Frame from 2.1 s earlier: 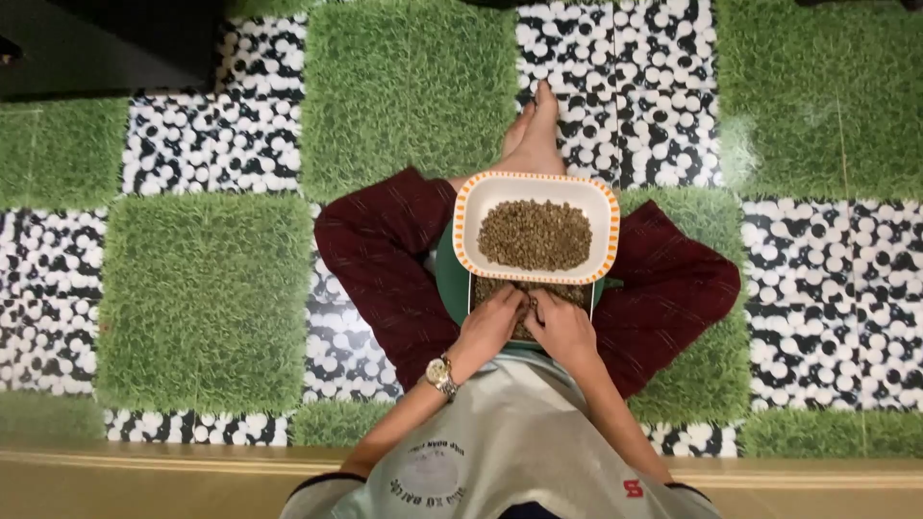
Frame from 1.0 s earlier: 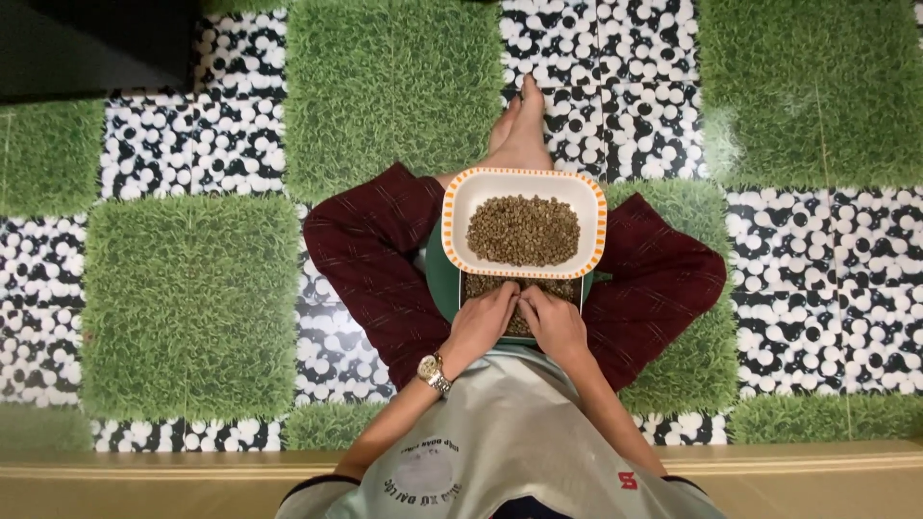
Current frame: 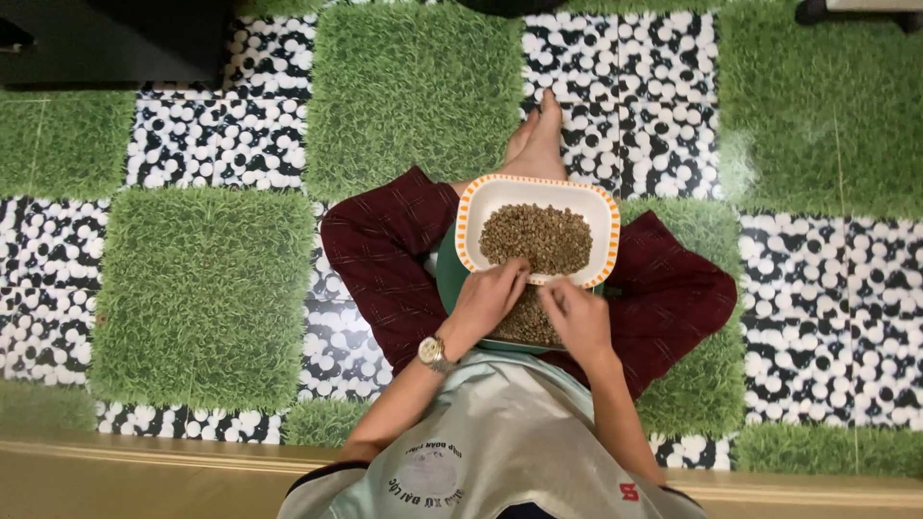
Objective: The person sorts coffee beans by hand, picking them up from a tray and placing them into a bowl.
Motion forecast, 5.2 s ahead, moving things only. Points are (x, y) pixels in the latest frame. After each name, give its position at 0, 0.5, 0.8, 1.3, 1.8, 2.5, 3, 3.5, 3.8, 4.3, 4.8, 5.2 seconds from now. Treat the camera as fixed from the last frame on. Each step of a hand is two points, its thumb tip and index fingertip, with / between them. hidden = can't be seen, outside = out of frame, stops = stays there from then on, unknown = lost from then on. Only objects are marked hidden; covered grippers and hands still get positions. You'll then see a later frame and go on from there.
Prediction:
left hand: (522, 272)/(524, 266) (516, 312)/(509, 299) (517, 306)/(521, 288) (520, 301)/(520, 296) (524, 297)/(523, 290) (516, 298)/(524, 270) (516, 305)/(522, 290) (521, 313)/(528, 287) (514, 313)/(526, 294) (520, 306)/(526, 295) (517, 310)/(530, 298) (518, 301)/(520, 295)
right hand: (545, 291)/(546, 293) (532, 319)/(537, 300) (532, 313)/(535, 301) (534, 306)/(535, 304) (539, 329)/(540, 304) (525, 312)/(530, 282) (529, 306)/(526, 296) (533, 307)/(528, 303) (532, 312)/(531, 302) (533, 305)/(531, 303) (536, 307)/(534, 305) (541, 304)/(535, 300)

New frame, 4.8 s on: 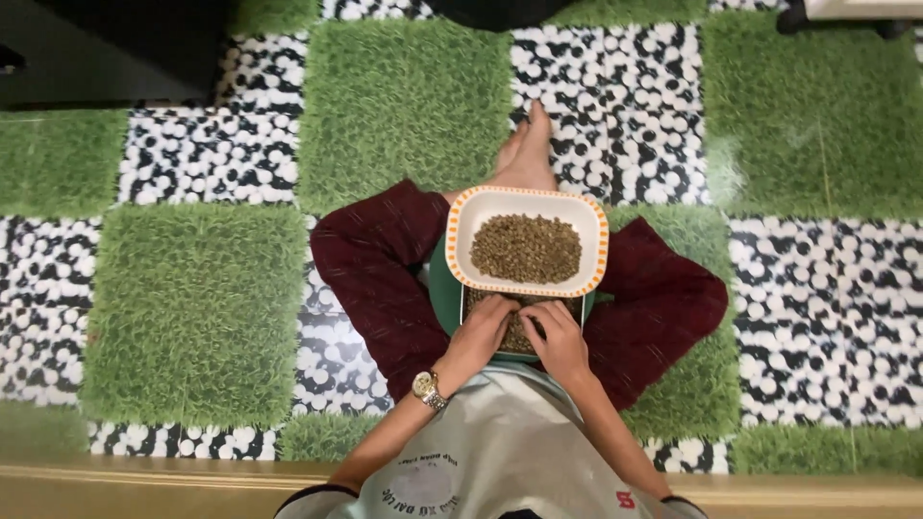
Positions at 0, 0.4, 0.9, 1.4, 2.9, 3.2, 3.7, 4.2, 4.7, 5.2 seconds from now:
coffee bean: hidden (525, 312) (552, 256) hidden hidden hidden hidden hidden hidden hidden
coffee bean: hidden hidden hidden hidden hidden (510, 305) (499, 256) hidden hidden hidden
coffee bean: hidden hidden hidden hidden hidden hidden hidden hidden (518, 311) (524, 291)
left hand: (506, 318)/(519, 306) (507, 309)/(509, 303) (511, 315)/(509, 303) (514, 311)/(508, 311) (521, 319)/(514, 317) (511, 309)/(511, 303) (499, 261)/(502, 250) (501, 314)/(505, 307) (503, 313)/(501, 310) (508, 313)/(501, 316)
right hand: (525, 315)/(523, 313) (529, 312)/(524, 309) (555, 260)/(550, 251) (524, 327)/(526, 314) (543, 275)/(553, 279) (524, 313)/(528, 311) (519, 317)/(520, 306) (517, 318)/(514, 310) (523, 312)/(521, 308) (526, 293)/(530, 290)

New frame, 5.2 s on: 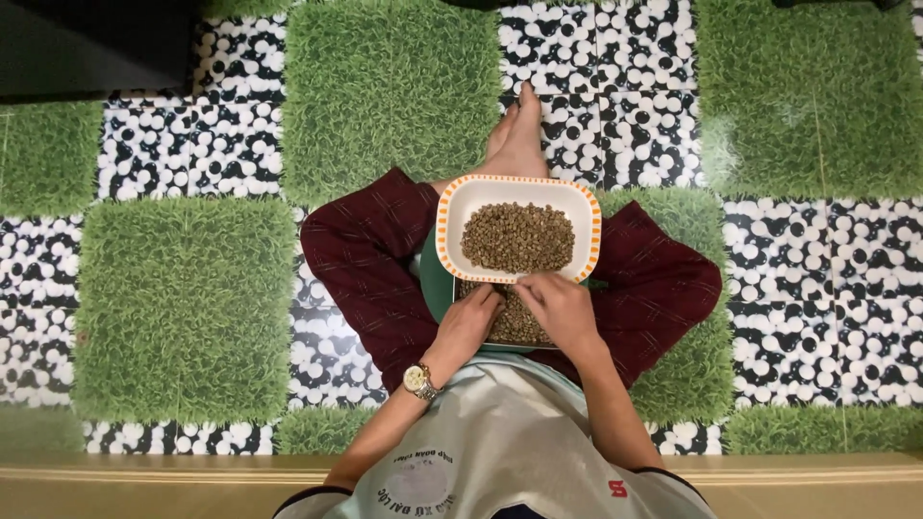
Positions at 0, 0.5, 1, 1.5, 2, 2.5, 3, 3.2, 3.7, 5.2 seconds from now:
coffee bean: (499, 296) (502, 275) hidden hidden hidden hidden hidden hidden hidden hidden
coffee bean: hidden hidden hidden hidden hidden (514, 302) (543, 261) (548, 244) hidden hidden
left hand: (503, 305)/(496, 309) (501, 279)/(498, 279) (502, 291)/(496, 294) (500, 311)/(501, 301) (502, 310)/(499, 305) (502, 310)/(500, 307) (503, 312)/(500, 307) (507, 309)/(499, 308) (501, 306)/(494, 305) (487, 321)/(491, 306)
right hand: (520, 284)/(524, 282) (523, 307)/(522, 299) (527, 310)/(530, 290) (523, 311)/(524, 304) (518, 310)/(524, 304) (518, 308)/(530, 309) (543, 260)/(558, 280) (547, 247)/(560, 248) (513, 302)/(519, 296) (519, 323)/(522, 295)

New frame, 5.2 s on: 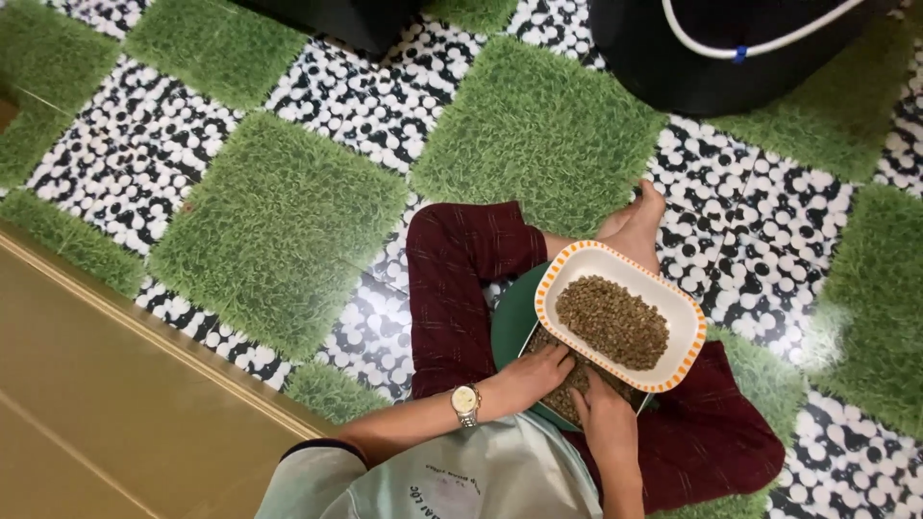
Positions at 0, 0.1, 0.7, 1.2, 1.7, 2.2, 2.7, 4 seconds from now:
left hand: (554, 377)/(563, 365) (556, 377)/(562, 371) (560, 379)/(566, 374) (563, 375)/(572, 371) (562, 372)/(576, 362) (570, 377)/(570, 370) (575, 373)/(573, 372) (578, 380)/(591, 371)
right hand: (576, 396)/(591, 372) (576, 393)/(587, 373) (578, 388)/(583, 379) (581, 385)/(584, 377) (582, 378)/(580, 378) (580, 377)/(580, 375) (579, 382)/(583, 376) (589, 380)/(584, 375)

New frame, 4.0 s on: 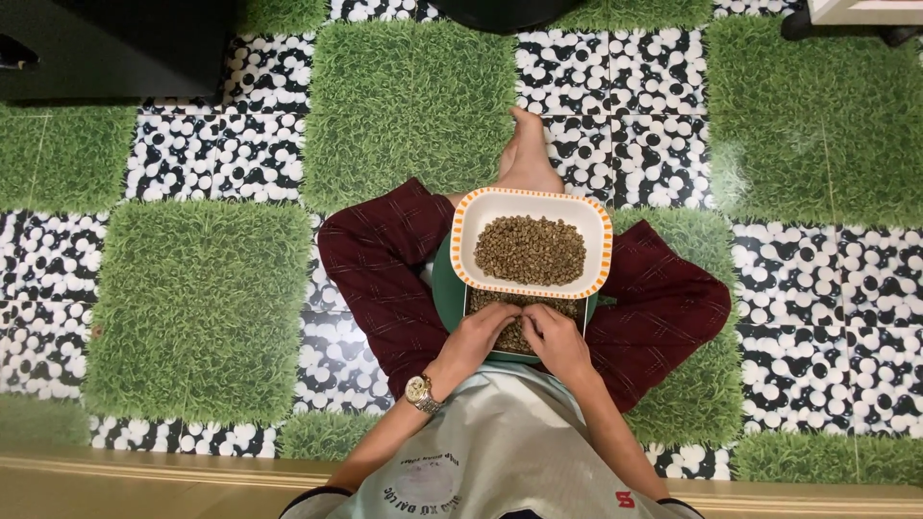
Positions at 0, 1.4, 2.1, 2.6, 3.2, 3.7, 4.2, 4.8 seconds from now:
coffee bean: hidden hidden hidden hidden hidden (519, 313) (519, 248) hidden
coffee bean: hidden hidden hidden hidden hidden (530, 309) (543, 287) hidden
left hand: (514, 321)/(520, 308) (511, 323)/(509, 310) (516, 315)/(511, 317) (513, 311)/(511, 316) (512, 312)/(513, 314) (516, 314)/(520, 314) (508, 264)/(522, 243) (510, 315)/(513, 303)
right hand: (528, 316)/(522, 313) (529, 304)/(526, 298) (526, 314)/(529, 305) (525, 317)/(525, 311) (524, 314)/(524, 312) (530, 309)/(528, 314) (545, 287)/(547, 292) (538, 314)/(550, 296)

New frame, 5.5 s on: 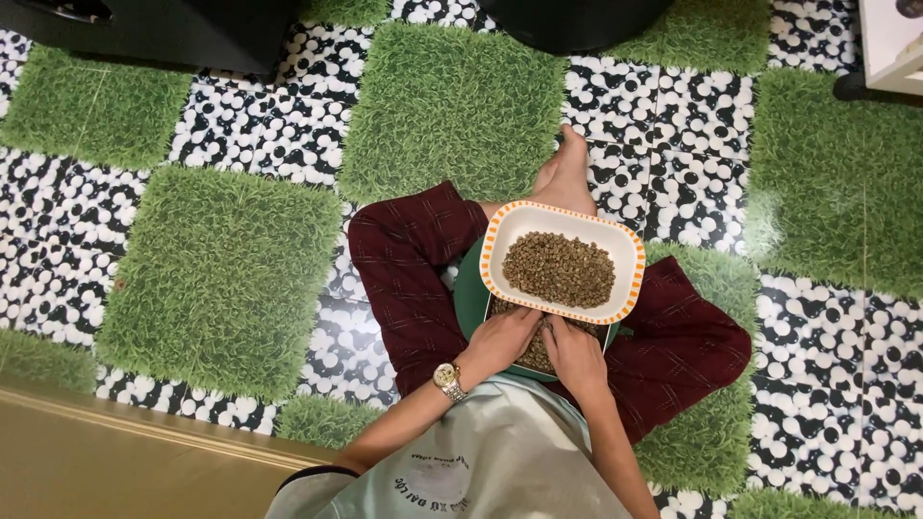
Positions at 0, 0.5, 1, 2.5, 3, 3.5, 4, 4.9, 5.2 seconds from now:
coffee bean: hidden hidden hidden hidden hidden hidden hidden (571, 337) (597, 302)
left hand: (531, 325)/(540, 311) (534, 325)/(540, 318) (539, 325)/(537, 326) (544, 338)/(545, 329) (536, 336)/(533, 318) (538, 335)/(540, 326) (541, 340)/(542, 333) (535, 344)/(544, 334) (537, 348)/(545, 339)
right hand: (552, 330)/(554, 322) (551, 330)/(551, 325) (553, 334)/(553, 324) (580, 289)/(576, 276) (575, 295)/(580, 279) (555, 348)/(564, 336) (556, 347)/(562, 338) (574, 345)/(579, 338) (599, 308)/(606, 302)

